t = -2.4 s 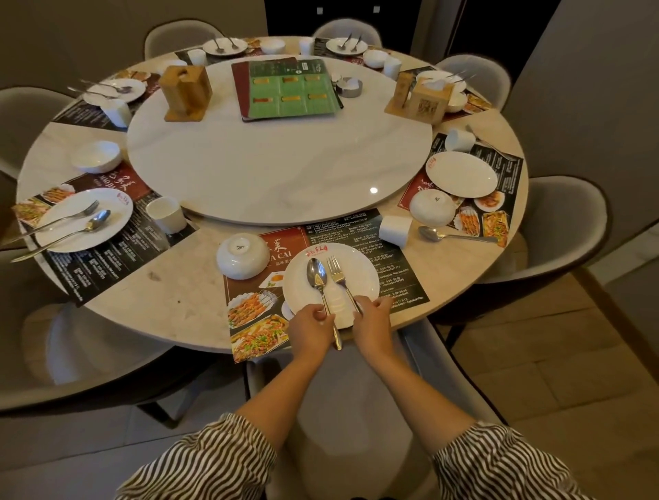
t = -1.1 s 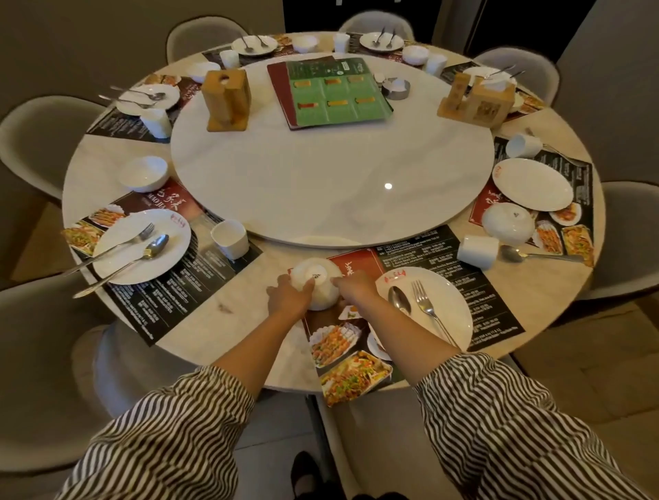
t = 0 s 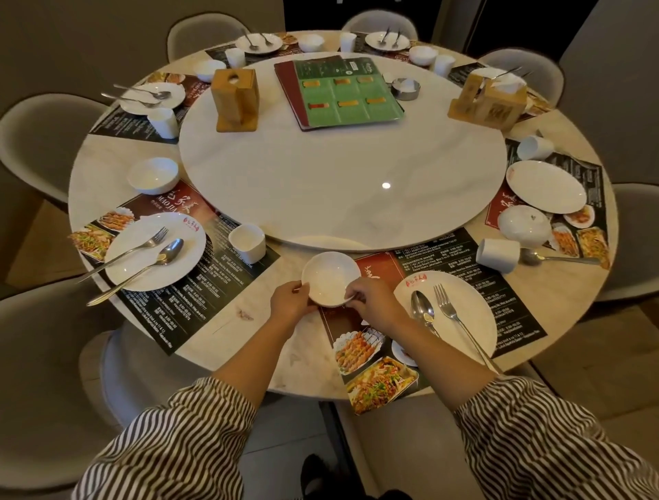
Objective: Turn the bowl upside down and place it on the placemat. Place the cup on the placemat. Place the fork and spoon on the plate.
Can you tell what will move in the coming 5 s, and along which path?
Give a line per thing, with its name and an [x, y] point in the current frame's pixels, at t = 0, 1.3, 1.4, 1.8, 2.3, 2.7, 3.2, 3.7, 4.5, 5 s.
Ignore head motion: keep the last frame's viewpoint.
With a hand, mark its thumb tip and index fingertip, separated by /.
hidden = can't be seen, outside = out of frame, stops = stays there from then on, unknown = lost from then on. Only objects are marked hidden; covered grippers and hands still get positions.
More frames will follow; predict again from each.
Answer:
small white cup: [497, 255] [497, 255] [498, 254] [489, 250] [468, 232] stops
left hand: [307, 286]/[303, 284] [375, 351]/[346, 334] [374, 349]/[346, 333] [373, 347]/[344, 334] [373, 346]/[344, 332] [374, 346]/[344, 331] [392, 359]/[366, 338] [495, 457]/[461, 417] outside outside
right hand: [347, 305]/[345, 300] [503, 278]/[523, 258] [500, 272]/[523, 251] [491, 268]/[508, 235] [459, 238]/[484, 218] [454, 244]/[492, 220] [488, 296]/[508, 262] [589, 408]/[609, 354] outside outside

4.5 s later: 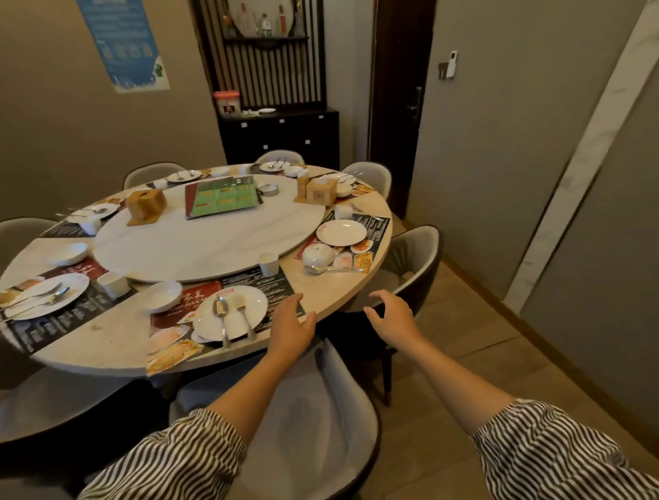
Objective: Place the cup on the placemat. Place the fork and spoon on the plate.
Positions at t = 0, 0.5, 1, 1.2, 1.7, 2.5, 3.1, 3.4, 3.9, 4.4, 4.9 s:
white plate with red logo: [341, 232] [341, 232] [341, 232] [341, 232] [341, 232] [340, 234] [346, 235] [351, 236] stops
left hand: [313, 312]/[300, 294] [387, 284]/[372, 277] [373, 271]/[363, 270] [363, 259]/[355, 260] [349, 245]/[343, 250] [346, 242]/[333, 247] [352, 243]/[339, 243] [357, 243]/[346, 243] [361, 243]/[350, 239] [365, 245]/[352, 246] [352, 247]/[343, 252]
right hand: [364, 308]/[368, 295] [421, 271]/[417, 261] [396, 263]/[393, 258] [385, 250]/[382, 249] [367, 236]/[367, 236] [356, 230]/[355, 228] [366, 233]/[363, 230] [371, 234]/[368, 231] [372, 232]/[369, 231] [373, 233]/[371, 230] [367, 222]/[364, 218]

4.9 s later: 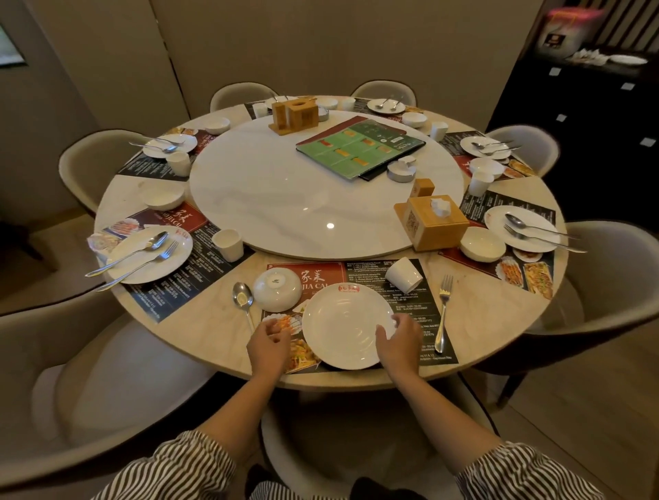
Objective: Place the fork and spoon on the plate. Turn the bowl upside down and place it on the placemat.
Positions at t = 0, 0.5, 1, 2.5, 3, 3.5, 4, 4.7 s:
silver spoon: [249, 314] [251, 319] [243, 314] [335, 339] stops
silver fork: [443, 312] [443, 312] [443, 312] [408, 308] [359, 333] [355, 320] stops
small white bowl: [277, 289] [277, 289] [277, 289] [277, 289] [277, 289] [277, 289] [278, 289] [274, 269]
left hand: [287, 329]/[277, 321] [259, 325]/[247, 327] [247, 319]/[249, 323] [319, 344]/[316, 328] [323, 348]/[314, 334] [300, 325]/[296, 320] [269, 278]/[254, 285] [252, 245]/[260, 262]
right hand: [379, 325]/[392, 316] [287, 327]/[287, 326] [321, 313]/[318, 314] [402, 332]/[401, 327] [362, 358]/[362, 354] [353, 331]/[359, 315] [293, 280]/[297, 279] [278, 251]/[281, 256]

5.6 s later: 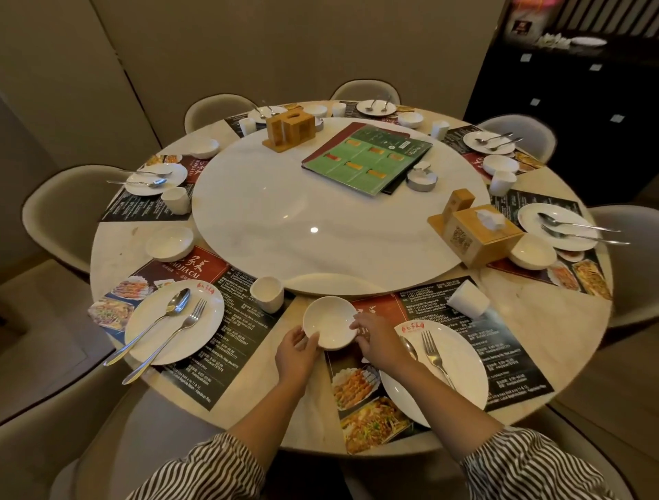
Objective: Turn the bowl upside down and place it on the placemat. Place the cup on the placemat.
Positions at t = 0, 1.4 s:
small white cup: [468, 300] [465, 283]
left hand: [315, 333]/[299, 327] [369, 378]/[334, 362]
right hand: [361, 337]/[352, 327] [459, 290]/[475, 282]

